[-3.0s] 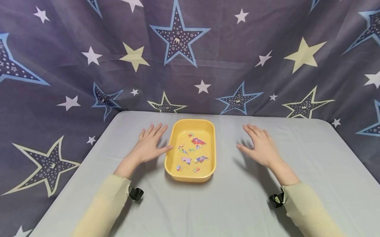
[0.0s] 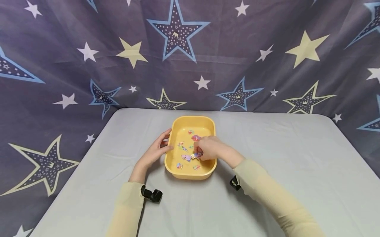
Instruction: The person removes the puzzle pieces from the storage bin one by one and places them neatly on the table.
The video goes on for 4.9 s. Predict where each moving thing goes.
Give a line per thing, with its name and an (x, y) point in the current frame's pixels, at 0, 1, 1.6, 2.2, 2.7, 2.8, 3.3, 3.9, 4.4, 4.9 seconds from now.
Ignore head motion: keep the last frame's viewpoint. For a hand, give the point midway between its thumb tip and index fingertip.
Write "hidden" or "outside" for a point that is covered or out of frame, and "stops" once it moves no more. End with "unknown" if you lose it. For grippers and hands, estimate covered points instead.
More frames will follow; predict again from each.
long purple puzzle piece: (197, 155) (201, 142) (209, 138) (222, 132) (229, 129) (230, 129) (233, 129) stops
right hand: (196, 156) (197, 142) (205, 137) (217, 132) (224, 129) (225, 129) (231, 129) stops

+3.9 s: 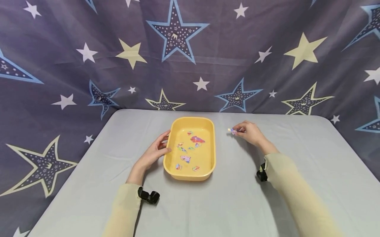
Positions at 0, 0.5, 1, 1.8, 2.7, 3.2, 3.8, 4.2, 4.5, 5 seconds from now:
right hand: (231, 131) (230, 132) (230, 132) (231, 130) (202, 132) (190, 146) (186, 161) (187, 167) (189, 169) (192, 170)

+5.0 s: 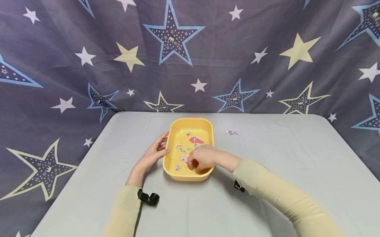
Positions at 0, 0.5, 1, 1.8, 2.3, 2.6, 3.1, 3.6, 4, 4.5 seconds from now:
small orange puzzle piece: (193, 168) (193, 167) (190, 161) (200, 146) (211, 142) (218, 141) (228, 139) (234, 137) (239, 136) (240, 136)
right hand: (191, 171) (188, 167) (186, 161) (196, 147) (206, 143) (213, 141) (223, 139) (229, 137) (235, 136) (237, 136)

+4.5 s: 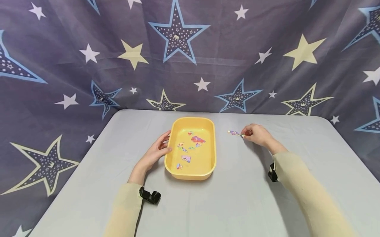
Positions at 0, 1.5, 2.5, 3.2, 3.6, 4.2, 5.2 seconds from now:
right hand: (239, 136) (236, 130) (209, 133) (191, 144) (183, 155) (176, 164) (176, 167)

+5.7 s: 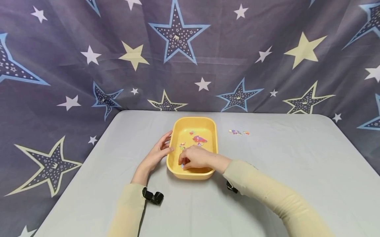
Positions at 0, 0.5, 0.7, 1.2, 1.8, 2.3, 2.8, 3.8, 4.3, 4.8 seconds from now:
small blue and pink puzzle piece: (183, 166) (183, 163) (183, 162) (183, 159) (188, 151) (205, 139) (223, 135) (243, 131) (248, 131) (253, 132)
right hand: (178, 166) (178, 163) (179, 162) (178, 159) (185, 150) (201, 139) (219, 135) (239, 131) (244, 131) (249, 132)

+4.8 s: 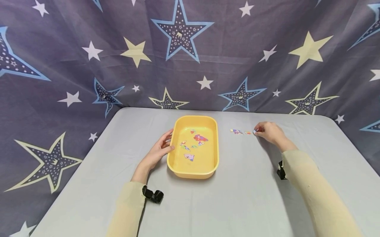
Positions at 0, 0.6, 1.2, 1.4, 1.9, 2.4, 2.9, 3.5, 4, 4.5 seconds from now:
right hand: (251, 132) (250, 132) (236, 128) (229, 128) (214, 126) (199, 132) (190, 146) (185, 157) stops

